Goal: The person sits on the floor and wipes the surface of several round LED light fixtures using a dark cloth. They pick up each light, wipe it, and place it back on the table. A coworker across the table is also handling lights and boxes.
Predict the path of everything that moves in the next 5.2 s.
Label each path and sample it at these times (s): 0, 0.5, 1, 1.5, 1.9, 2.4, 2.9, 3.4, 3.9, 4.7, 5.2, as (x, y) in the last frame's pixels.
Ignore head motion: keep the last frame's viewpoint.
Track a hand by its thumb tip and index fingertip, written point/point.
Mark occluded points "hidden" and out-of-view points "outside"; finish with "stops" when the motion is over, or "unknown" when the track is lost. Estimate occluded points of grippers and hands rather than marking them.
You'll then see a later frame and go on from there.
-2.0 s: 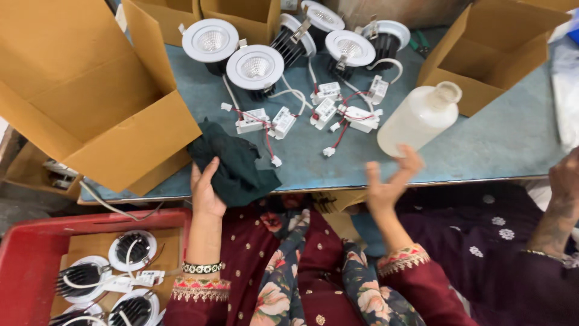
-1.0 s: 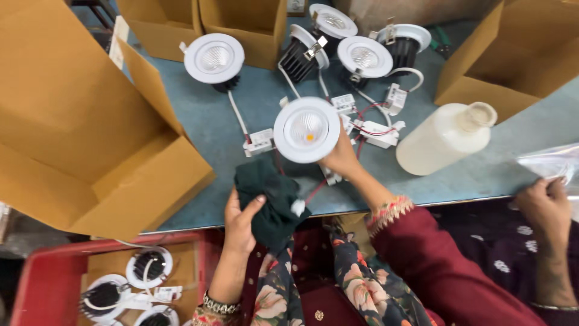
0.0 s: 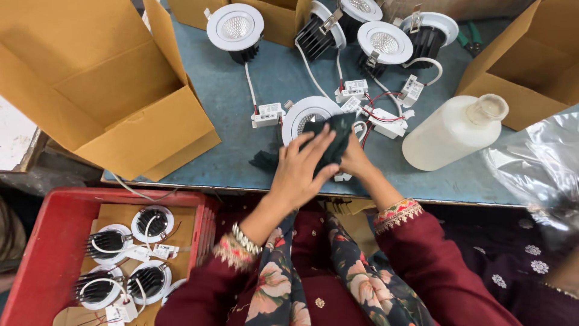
dark green cloth: (326, 140) (306, 169) (333, 132) (319, 135) (281, 149) (304, 171) (282, 173) stops
white plastic bottle: (452, 133) (452, 133) (452, 133) (452, 133) (452, 133) (452, 133) (452, 133) (452, 133) (452, 133) (452, 133) (469, 97)
round white LED light: (311, 124) (314, 127) (312, 120) (308, 129) (315, 123) (318, 123) (445, 132) outside outside (560, 125) (560, 125)
left hand: (336, 170)/(330, 133) (303, 190)/(318, 162) (318, 146)/(343, 128) (312, 144)/(336, 126) (283, 161)/(298, 135) (298, 192)/(320, 176) (265, 173)/(273, 151) (263, 167)/(265, 151) (266, 166)/(266, 152) (270, 165)/(270, 149) (267, 163)/(267, 147)
right hand: (320, 155)/(323, 124) (321, 149)/(332, 110) (324, 149)/(323, 126) (329, 154)/(323, 119) (319, 151)/(332, 108) (323, 149)/(337, 113) (429, 147)/(452, 117) outside (563, 139)/outside (471, 165)/(539, 168) (432, 119)/(494, 113)

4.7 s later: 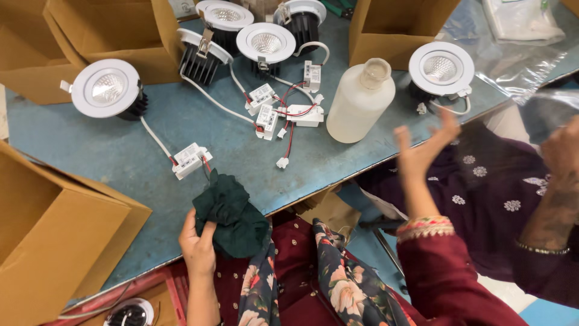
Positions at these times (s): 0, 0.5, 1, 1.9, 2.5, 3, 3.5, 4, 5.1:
dark green cloth: (230, 216) (226, 215) (230, 218) (224, 218) (232, 206) (239, 202) (225, 201) (246, 214) (224, 168)
white plastic bottle: (360, 101) (362, 74) (367, 81) stops
round white LED light: (265, 44) (265, 44) (261, 40) (274, 147) (241, 196) (241, 186) (243, 198) (260, 175) (251, 190)
left hand: (214, 216)/(207, 201) (210, 216)/(203, 200) (212, 217)/(206, 203) (201, 220)/(190, 201) (256, 230)/(250, 202) (253, 235)/(256, 206) (228, 210)/(214, 180) (263, 241)/(268, 213) (229, 193)/(229, 162)
right hand: (392, 129)/(444, 110) (342, 103)/(389, 77) (249, 71)/(289, 41) (269, 161)/(275, 122) (255, 201)/(253, 161) (259, 199)/(257, 159) (256, 207)/(252, 166) (274, 185)/(273, 176) (256, 205)/(257, 159)

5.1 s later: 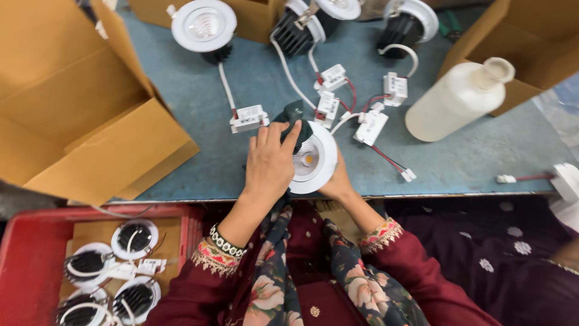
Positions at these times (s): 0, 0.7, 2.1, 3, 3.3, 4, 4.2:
dark green cloth: (291, 127) (305, 168) (245, 179) (261, 177) stops
round white LED light: (306, 157) (306, 150) (322, 171) (539, 174) outside (548, 109) (517, 114)
left hand: (286, 151)/(297, 123) (314, 196)/(325, 167) (227, 170)/(231, 144) (244, 156)/(252, 137) stops
right hand: (299, 174)/(317, 133) (316, 163)/(316, 154) (323, 182)/(327, 159) (450, 191)/(493, 144) outside (494, 116)/(531, 106) (477, 119)/(509, 109)

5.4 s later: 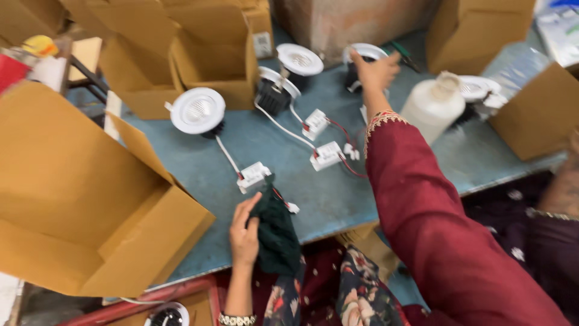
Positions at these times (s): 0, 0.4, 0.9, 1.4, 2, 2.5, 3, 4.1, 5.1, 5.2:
dark green cloth: (275, 234) (273, 227) (272, 233) (289, 220) (312, 189) (319, 183) (324, 186) (341, 204) (335, 223) (344, 218)
round white LED light: (365, 63) (366, 57) (347, 89) (322, 196) (324, 200) (326, 198) (324, 204) (319, 203) (321, 192) (322, 192)
left hand: (254, 219)/(258, 196) (253, 215)/(256, 194) (252, 219)/(254, 197) (273, 206)/(263, 187) (313, 203)/(325, 185) (323, 210)/(327, 189) (319, 204)/(329, 193) (337, 216)/(355, 199) (327, 225)/(347, 223) (338, 219)/(359, 214)
right hand: (351, 54)/(400, 52) (346, 69)/(370, 73) (336, 120)/(345, 99) (322, 214)/(326, 178) (319, 222)/(328, 179) (320, 223)/(325, 181) (322, 221)/(330, 177) (322, 221)/(324, 186) (325, 205)/(323, 177) (326, 200)/(322, 177)

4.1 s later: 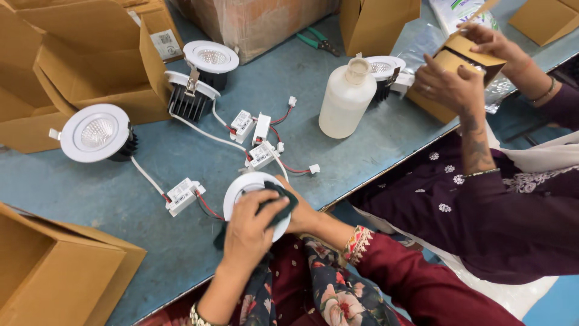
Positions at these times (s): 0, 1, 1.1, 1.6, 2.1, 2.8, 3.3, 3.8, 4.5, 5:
dark green cloth: (271, 206) (270, 228) (278, 221) (267, 216) (229, 213) (238, 193) (194, 257) (207, 242) (207, 245) (204, 249)
round white LED light: (256, 206) (257, 195) (258, 195) (259, 191) (257, 196) (262, 199) (258, 195) (264, 185) (355, 119) (496, 31)
left hand: (271, 220)/(284, 200) (261, 232)/(281, 225) (272, 222)/(291, 213) (266, 231)/(285, 219) (222, 207)/(233, 187) (232, 199)/(247, 176) (177, 235)/(178, 221) (187, 221)/(186, 211) (187, 224)/(187, 215) (181, 230)/(180, 222)
right hand: (262, 225)/(257, 189) (262, 208)/(256, 179) (262, 202)/(255, 178) (266, 205)/(258, 176) (260, 214)/(255, 177) (263, 221)/(260, 178) (263, 214)/(261, 180) (265, 213)/(266, 172) (339, 158)/(354, 115) (455, 32)/(491, 16)

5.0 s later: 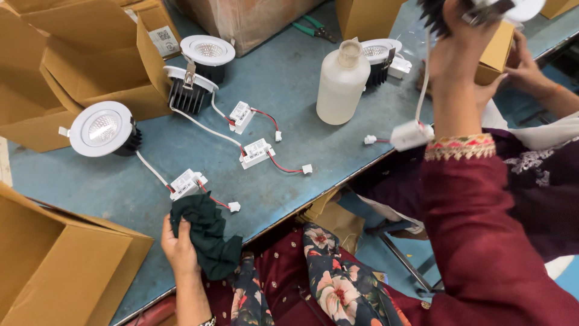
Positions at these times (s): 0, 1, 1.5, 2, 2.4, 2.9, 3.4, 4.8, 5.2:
dark green cloth: (208, 235) hidden hidden (215, 225) (214, 231) (221, 231) (221, 233) (246, 209) (239, 236)
round white LED light: (489, 9) (415, 98) (400, 90) stops
round white LED light: (207, 52) (207, 52) (207, 52) (207, 52) (207, 52) (219, 50) (240, 40) (258, 216) (255, 213)
right hand: (448, 13)/outside (385, 113)/(425, 103) (377, 126)/(414, 106) (307, 202)/(309, 188) (231, 112)/(232, 103) (215, 65)/(230, 46) (221, 52)/(249, 36) (260, 238)/(246, 196) (261, 236)/(247, 195)

